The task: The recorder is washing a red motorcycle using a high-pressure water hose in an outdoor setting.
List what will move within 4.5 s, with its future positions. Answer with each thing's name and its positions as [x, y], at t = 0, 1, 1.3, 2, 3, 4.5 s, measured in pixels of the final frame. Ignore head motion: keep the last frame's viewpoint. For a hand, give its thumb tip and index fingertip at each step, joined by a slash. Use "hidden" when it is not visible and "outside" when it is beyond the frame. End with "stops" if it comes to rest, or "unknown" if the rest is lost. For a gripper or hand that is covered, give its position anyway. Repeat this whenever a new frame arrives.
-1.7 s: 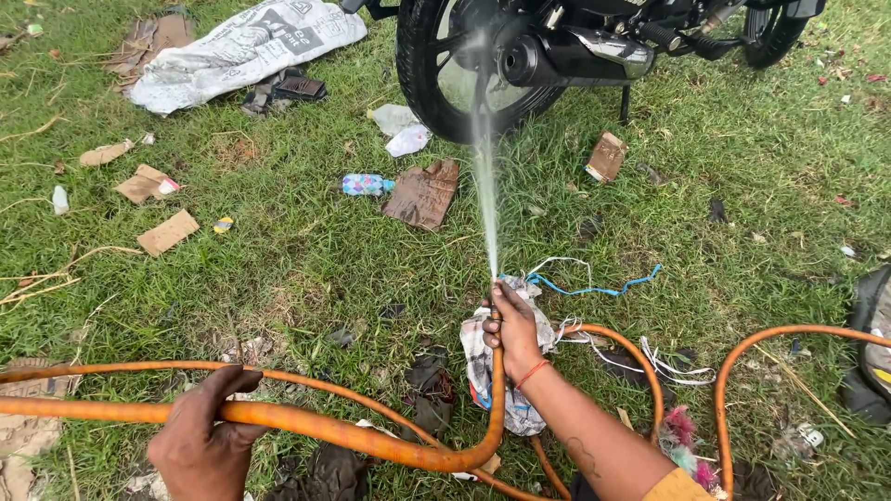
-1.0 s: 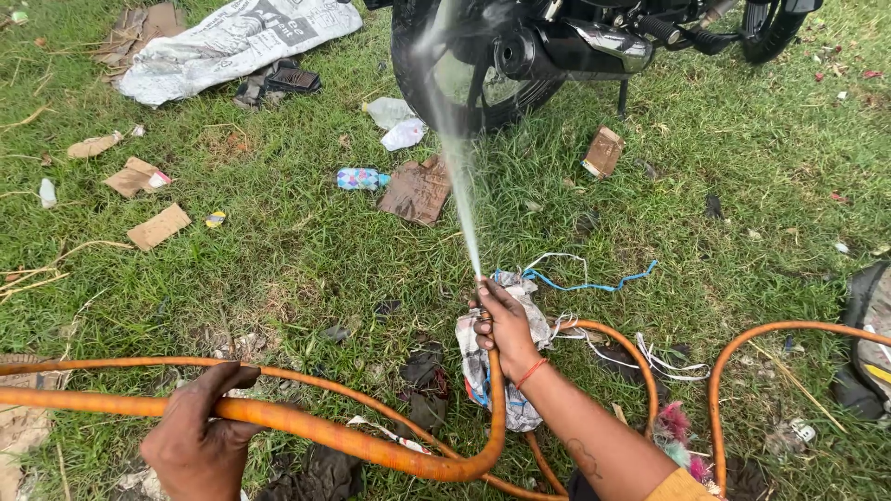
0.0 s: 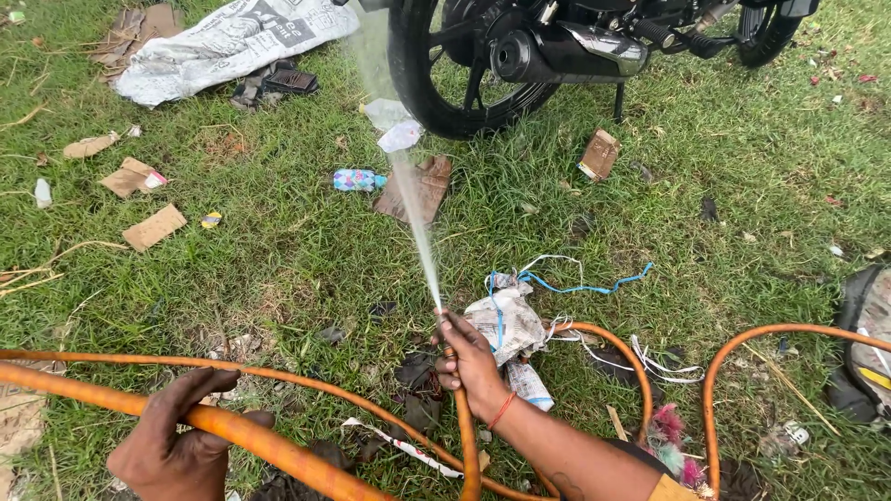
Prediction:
orange water hose with nozzle: [341, 483] [404, 494] [404, 494] [328, 486] [336, 499] [379, 478]
left hand: [267, 401]/[209, 370] [266, 397]/[203, 372] [266, 397]/[206, 374] [274, 405]/[210, 374] [270, 402]/[206, 376] [236, 490]/[199, 413]
right hand: [447, 326]/[440, 311] [481, 304]/[475, 294] [480, 307]/[474, 296] [443, 328]/[433, 311] [474, 317]/[466, 302] [396, 365]/[375, 350]

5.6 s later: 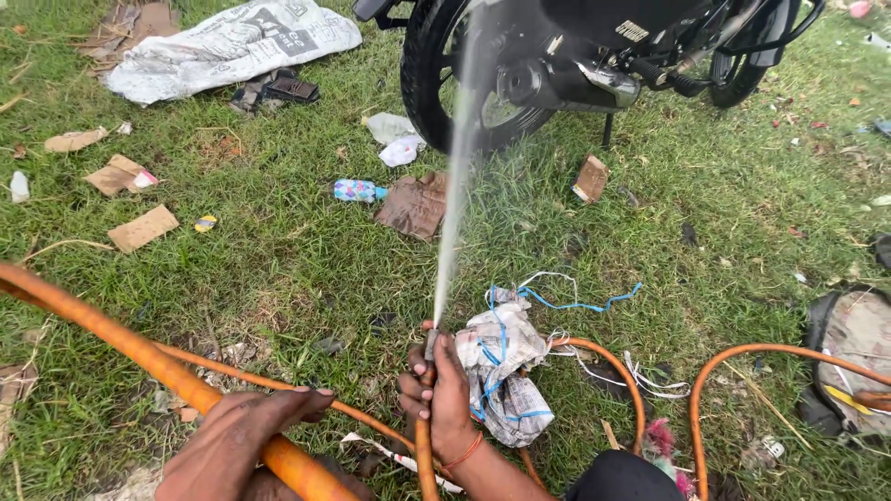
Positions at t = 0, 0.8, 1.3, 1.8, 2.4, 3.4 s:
orange water hose with nozzle: [425, 466] [423, 463] [436, 489] [502, 494] [492, 465] [507, 445]
left hand: [344, 473]/[305, 394] [306, 461]/[299, 385] [353, 422]/[321, 349] [369, 395]/[353, 331] [358, 399]/[341, 336] [381, 385]/[368, 336]
right hand: [441, 340]/[422, 330] [448, 342]/[434, 335] [487, 345]/[478, 343] [553, 333]/[546, 332] [583, 315]/[579, 311] [613, 323]/[613, 308]

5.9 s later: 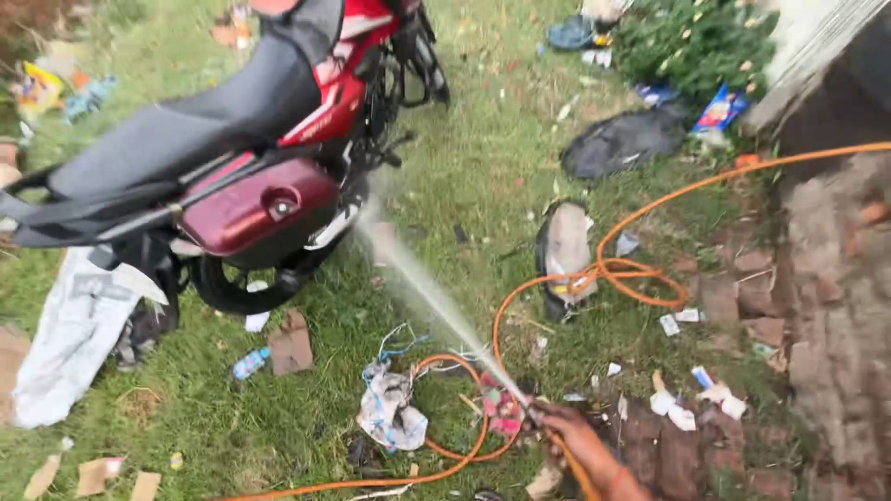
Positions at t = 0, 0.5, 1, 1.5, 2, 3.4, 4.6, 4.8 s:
orange water hose with nozzle: [574, 466] [630, 409] [623, 310] [598, 269] [640, 218] [640, 168] [790, 2] [755, 22]
right hand: [540, 413]/[528, 397] [561, 299]/[542, 287] [555, 206]/[540, 204] [557, 189]/[542, 191] [588, 140]/[571, 142] [604, 107]/[588, 111] outside outside

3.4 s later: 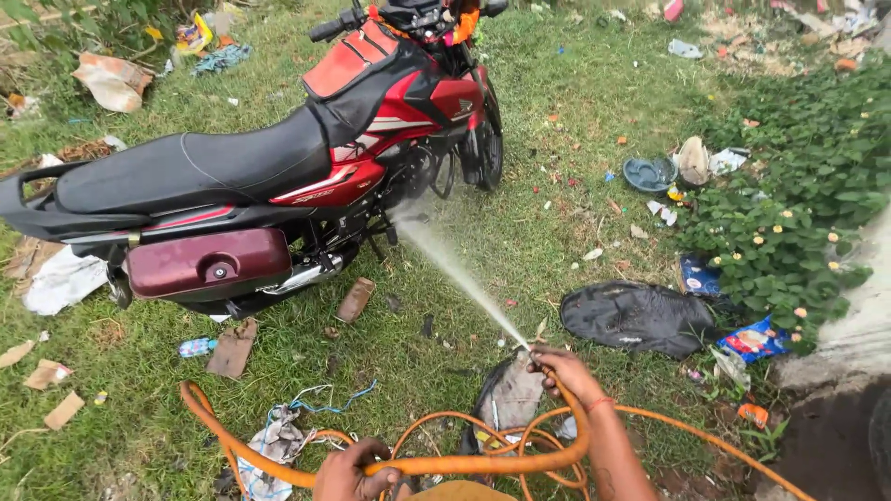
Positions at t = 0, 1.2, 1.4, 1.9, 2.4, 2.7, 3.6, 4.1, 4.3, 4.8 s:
orange water hose with nozzle: [515, 463] [651, 478] [618, 460] [591, 441] [557, 429] [534, 408] [521, 278] [559, 249] [563, 253] [567, 243]
left hand: [398, 474]/[384, 452] [451, 471]/[446, 445] [438, 458]/[430, 441] [446, 443]/[429, 424] [470, 427]/[438, 420] [460, 406]/[432, 389] [455, 275]/[438, 278] [504, 254]/[482, 264] [516, 260]/[492, 270] [525, 258]/[499, 271]
right hand: [541, 356]/[531, 345] [603, 253]/[594, 226] [600, 254]/[592, 231] [575, 295]/[567, 275] [537, 325]/[532, 320] [521, 307]/[516, 305] [504, 213]/[503, 212] [510, 199]/[509, 201] [512, 200]/[509, 200] [510, 188]/[508, 189]

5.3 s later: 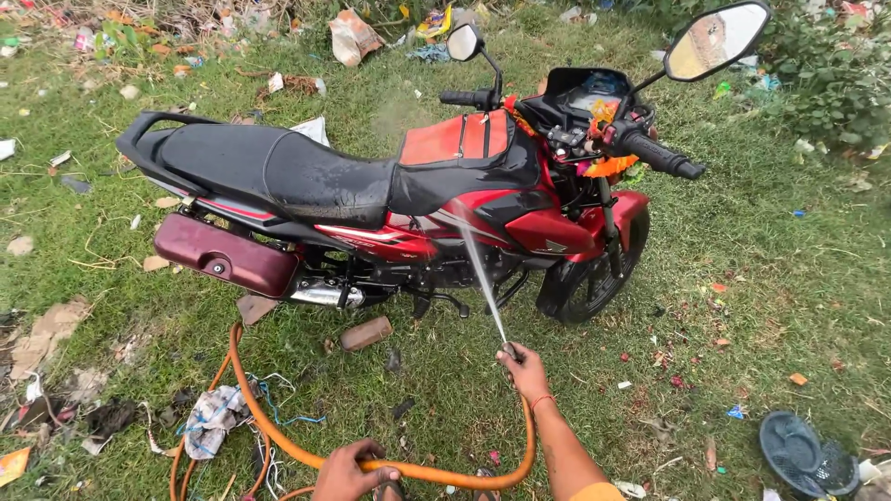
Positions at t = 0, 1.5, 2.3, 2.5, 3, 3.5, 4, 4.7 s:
orange water hose with nozzle: [480, 482] [479, 454] [499, 450] [540, 465] outside outside outside outside
left hand: [398, 474]/[379, 457] [398, 450]/[380, 433] [418, 435]/[399, 420] [446, 436]/[426, 429] outside outside outside outside
right hand: [497, 354]/[499, 349] [510, 323]/[508, 322] [544, 335]/[544, 338] [585, 361]/[582, 361] [624, 389]/[635, 380] [513, 355]/[508, 352] [448, 432]/[412, 373] [610, 446]/[612, 398]

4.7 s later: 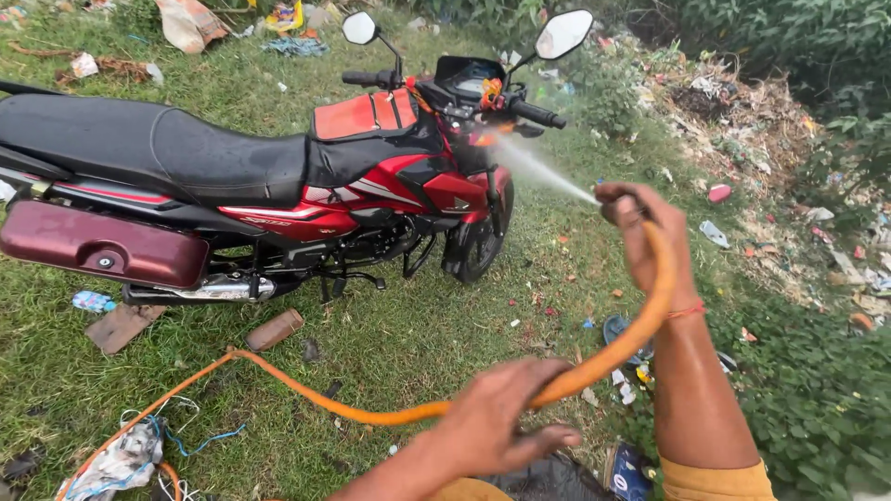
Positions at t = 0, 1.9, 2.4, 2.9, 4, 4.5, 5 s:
orange water hose with nozzle: [620, 348] [309, 478] [606, 374] [659, 419] [668, 465] [600, 452] [592, 461]
right hand: [622, 198]/[607, 191] [396, 372]/[387, 374] [613, 93]/[595, 107] [672, 132]/[650, 128] [708, 185]/[688, 173] [649, 208]/[634, 201] [643, 242]/[626, 237]

